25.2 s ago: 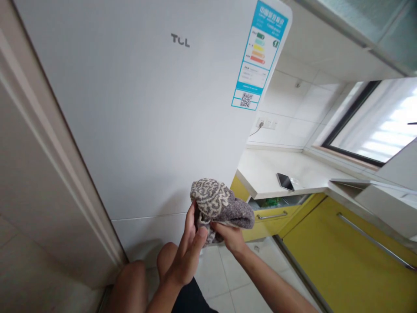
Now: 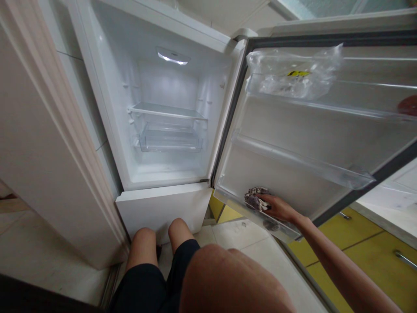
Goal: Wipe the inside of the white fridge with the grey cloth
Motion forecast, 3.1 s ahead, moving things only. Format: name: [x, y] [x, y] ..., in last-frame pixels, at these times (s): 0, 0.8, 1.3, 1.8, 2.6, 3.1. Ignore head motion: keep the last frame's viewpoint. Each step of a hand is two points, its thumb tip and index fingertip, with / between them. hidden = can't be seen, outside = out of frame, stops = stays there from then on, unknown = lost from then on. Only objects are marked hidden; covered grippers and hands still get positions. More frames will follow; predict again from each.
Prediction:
grey patterned cloth: [257, 200] [248, 194] [246, 192] [237, 178] [229, 169] [229, 168]
right hand: [262, 211]/[250, 197] [251, 204]/[243, 191] [248, 201]/[242, 187] [236, 183]/[234, 168] [229, 173]/[226, 159] [229, 171]/[225, 158]

